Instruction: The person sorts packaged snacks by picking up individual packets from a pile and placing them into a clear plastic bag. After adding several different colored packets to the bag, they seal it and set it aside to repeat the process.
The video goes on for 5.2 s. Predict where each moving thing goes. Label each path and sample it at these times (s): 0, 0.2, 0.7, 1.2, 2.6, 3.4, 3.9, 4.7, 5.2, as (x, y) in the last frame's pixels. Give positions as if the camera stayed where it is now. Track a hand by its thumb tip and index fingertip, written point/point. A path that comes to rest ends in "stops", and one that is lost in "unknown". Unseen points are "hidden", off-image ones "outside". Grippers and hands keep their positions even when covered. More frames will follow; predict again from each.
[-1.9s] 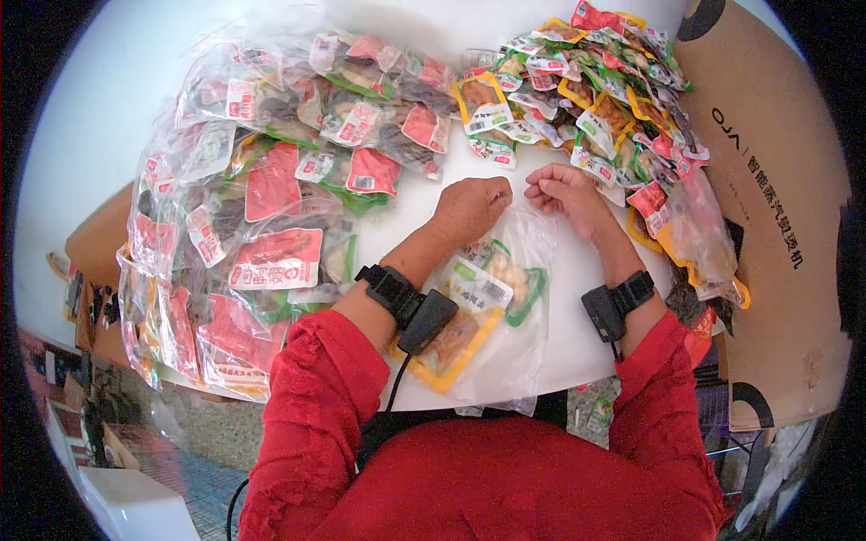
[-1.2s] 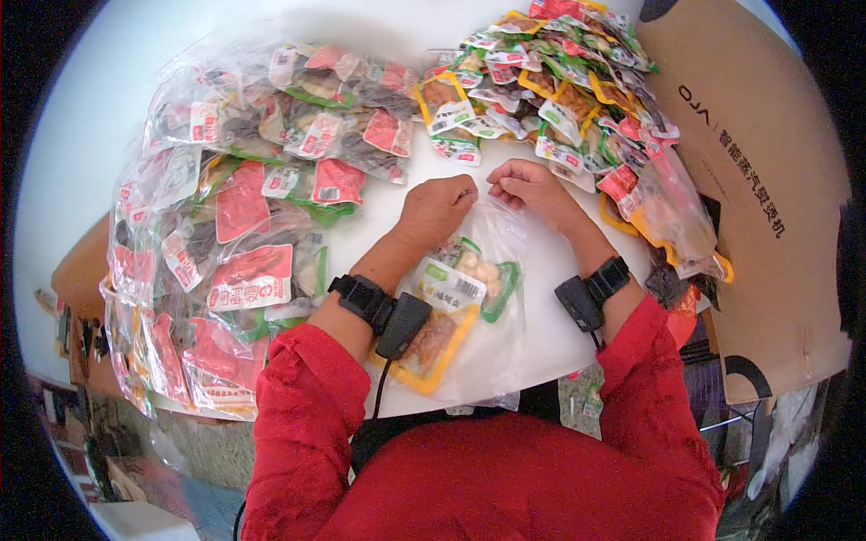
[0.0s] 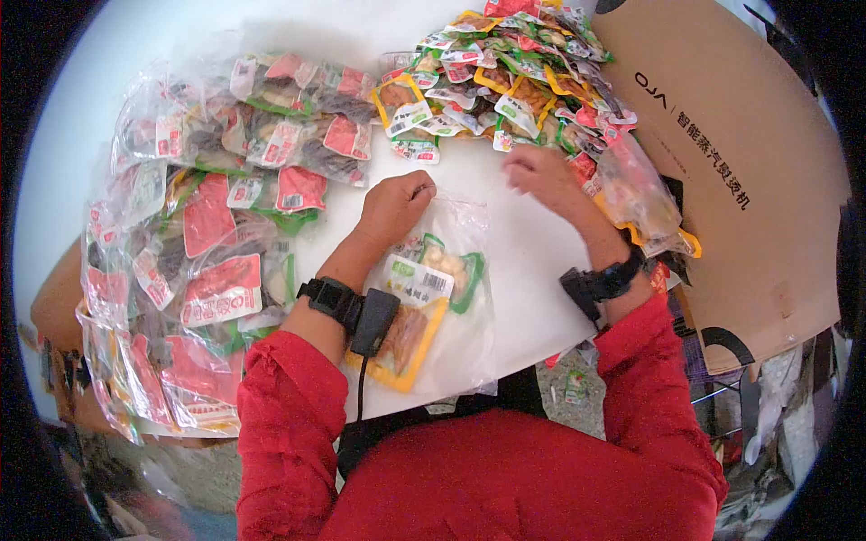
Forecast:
clear plastic zip bag with snacks: (430, 291) (432, 290) (436, 290) (445, 311) stops
green-edged packet of pale chicken wing tips: hidden hidden (561, 130) (500, 161) (450, 201) (457, 215) (479, 178) stops
left hand: (430, 191)/(426, 191) (430, 191)/(427, 192) (429, 190)/(426, 192) (462, 200)/(446, 166) (418, 157)/(439, 165) (435, 164)/(451, 170) (475, 210)/(478, 201) stops
right hand: (510, 170)/(507, 168) (562, 162)/(565, 155) (563, 158)/(562, 154) (530, 115)/(528, 117) (453, 160)/(443, 163) (469, 153)/(454, 158) (502, 128)/(491, 130) (505, 130)/(495, 133) (505, 130)/(497, 135)

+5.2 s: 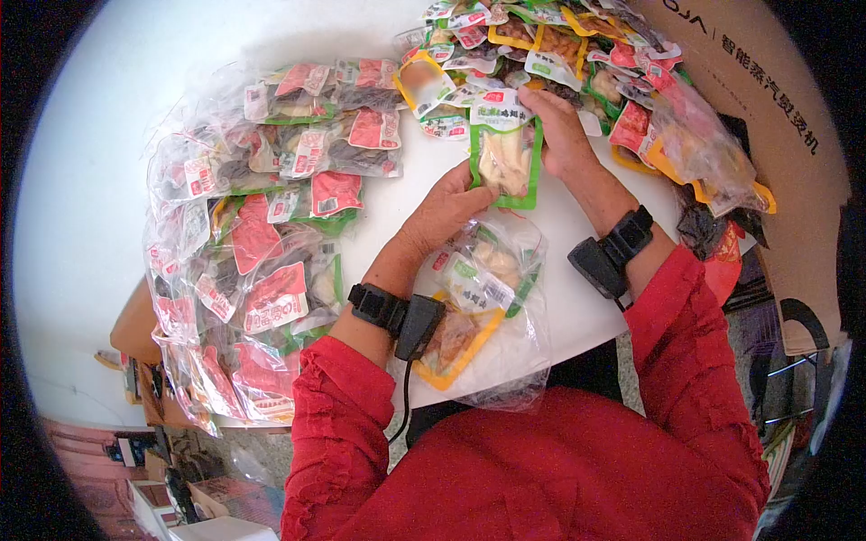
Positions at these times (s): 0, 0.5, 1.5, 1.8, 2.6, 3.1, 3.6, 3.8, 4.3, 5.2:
clear plastic zip bag with snacks: (484, 306) (484, 306) (484, 306) (484, 306) (484, 306) (484, 306) (484, 306) (484, 306) (484, 306) (466, 299)
green-edged packet of pale chicken wing tips: (505, 149) (506, 150) (476, 129) (478, 130) (501, 124) (501, 127) (500, 126) (499, 127) (508, 130) (480, 174)
left hand: (500, 191)/(509, 168) (503, 190)/(512, 170) (469, 163)/(457, 138) (463, 160)/(459, 119) (474, 164)/(459, 136) (471, 156)/(472, 164) unknown
right hand: (525, 89)/(518, 97) (525, 89)/(519, 96) (521, 94)/(509, 102) (504, 96)/(495, 101) (514, 97)/(502, 90) (521, 89)/(507, 79) (523, 85)/(507, 85) (531, 80)/(510, 83) (533, 93)/(517, 86) (496, 132)/(474, 119)

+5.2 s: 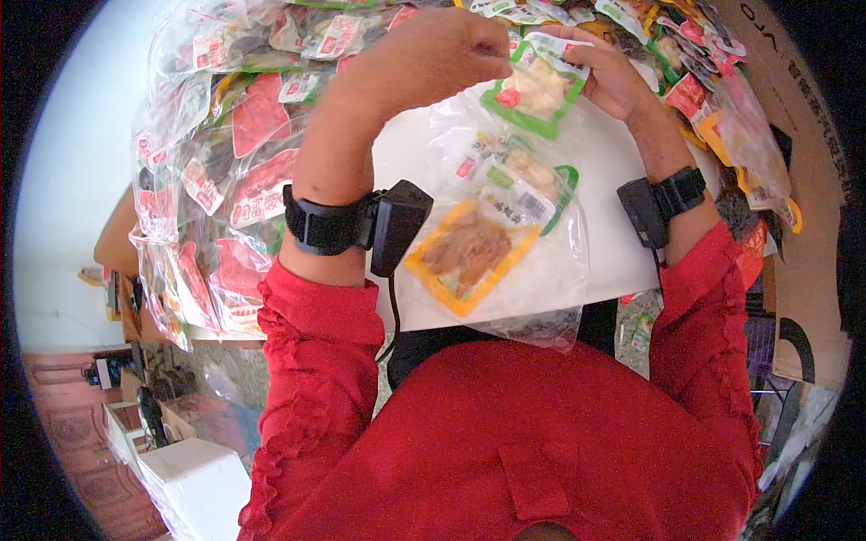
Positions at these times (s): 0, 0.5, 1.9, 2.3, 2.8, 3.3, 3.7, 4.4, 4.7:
clear plastic zip bag with snacks: (507, 210) (499, 206) (482, 187) (479, 183) (491, 188) (498, 189) (493, 188) (487, 197) (497, 198)
green-edged packet of pale chicken wing tips: (539, 85) (527, 77) (545, 51) (453, 163) (460, 223) stops
left hand: (510, 70)/(487, 65) (500, 68)/(482, 61) (509, 17)/(486, 29) (523, 26)/(494, 36) (493, 36)/(474, 45) (482, 43)/(469, 48) (484, 41)/(472, 50) (492, 63)/(485, 66) (504, 59)/(500, 64)
right hand: (563, 50)/(538, 33) (563, 40)/(543, 16) (590, 23)/outside (506, 90)/(485, 76) (514, 106)/(499, 109) (508, 112)/(496, 120) stops

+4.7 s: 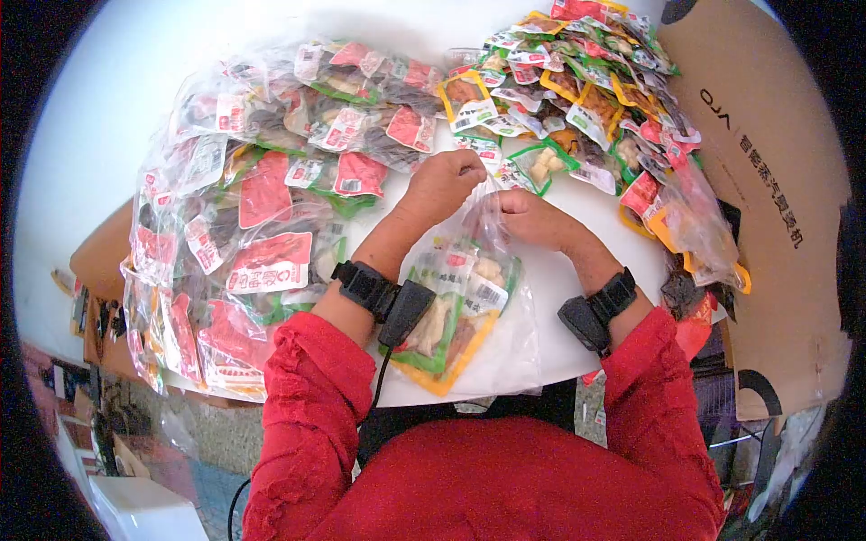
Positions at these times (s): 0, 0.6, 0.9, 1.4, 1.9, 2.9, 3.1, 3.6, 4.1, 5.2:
clear plastic zip bag with snacks: (467, 295) (464, 291) (465, 297) (460, 298) (481, 291) (483, 300) (479, 317) (486, 321) (482, 307) (503, 312)
clear packet with dark duck leg: (590, 156) (590, 156) (590, 156) (590, 156) (590, 156) (586, 169) (542, 211) (503, 175) (495, 146) (519, 162)
left hand: (483, 174)/(479, 176) (486, 182)/(483, 182) (482, 178)/(478, 179) (476, 175)/(472, 180) (495, 181)/(492, 188) (495, 173)/(508, 194) (512, 179)/(524, 215) (456, 146)/(479, 155) (453, 150)/(465, 146) (492, 186)/(502, 173)
right hand: (487, 224)/(475, 229) (489, 219)/(479, 225) (488, 220)/(479, 228) (488, 220)/(473, 225) (513, 197)/(508, 201) (601, 188)/(600, 195) (574, 234)/(569, 251) (544, 202)/(538, 220) (547, 137)/(536, 138) (547, 142)/(535, 144)

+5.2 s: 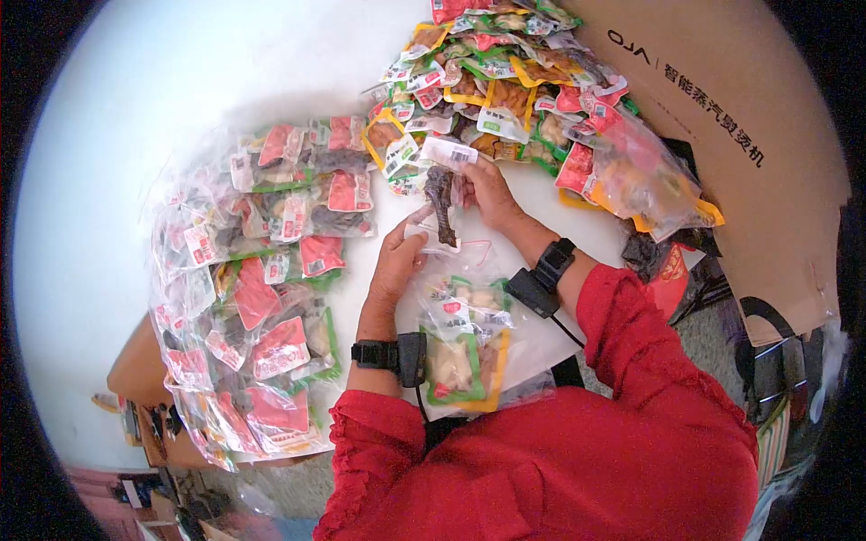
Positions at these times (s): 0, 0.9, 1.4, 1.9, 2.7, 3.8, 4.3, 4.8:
clear packet with dark duck leg: (441, 195) (436, 198) (444, 191) (434, 193) (466, 203) (448, 212) (464, 196) (461, 188)
left hand: (421, 231)/(430, 211) (428, 222)/(435, 217) (435, 210)/(441, 215) (416, 204)/(433, 211) (429, 202)/(463, 218) (419, 204)/(436, 204) (471, 234)/(468, 207) (465, 232)/(463, 203)
right hand: (463, 163)/(454, 167) (443, 184)/(439, 185) (452, 178)/(445, 176) (446, 184)/(439, 190) (461, 164)/(459, 168) (451, 178)/(446, 181) (468, 165)/(467, 169) (474, 155)/(467, 158)

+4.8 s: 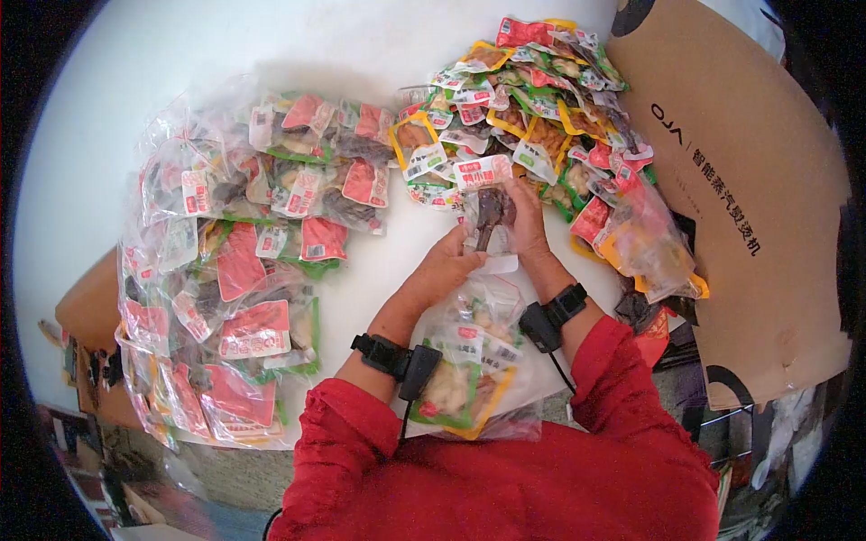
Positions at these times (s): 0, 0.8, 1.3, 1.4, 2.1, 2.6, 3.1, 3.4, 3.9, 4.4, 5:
clear plastic zip bag with snacks: (474, 354) (474, 354) (474, 354) (474, 354) (474, 354) (474, 354) (474, 354) (468, 351) (471, 341) (463, 340) (460, 336)
clear packet with dark duck leg: (490, 211) (452, 182) (455, 185) (456, 185) (457, 187) (459, 187) (507, 219) (511, 190) (503, 191) (477, 252) (457, 285)
left hand: (486, 255)/(487, 226) (463, 230)/(448, 199) (466, 232)/(452, 200) (468, 233)/(454, 202) (467, 233)/(457, 204) (467, 234)/(462, 209) (479, 259)/(494, 263) (478, 231)/(468, 230) (479, 257)/(465, 252) (478, 252)/(460, 246) (481, 239)/(471, 236)
right hand: (509, 183)/(500, 184) (490, 194)/(481, 197) (491, 192)/(483, 195) (492, 193)/(482, 196) (492, 195)/(483, 197) (493, 194)/(484, 197) (531, 186)/(486, 178) (523, 171)/(512, 163) (530, 165)/(528, 156) (493, 201)/(488, 192) (483, 218)/(469, 215)

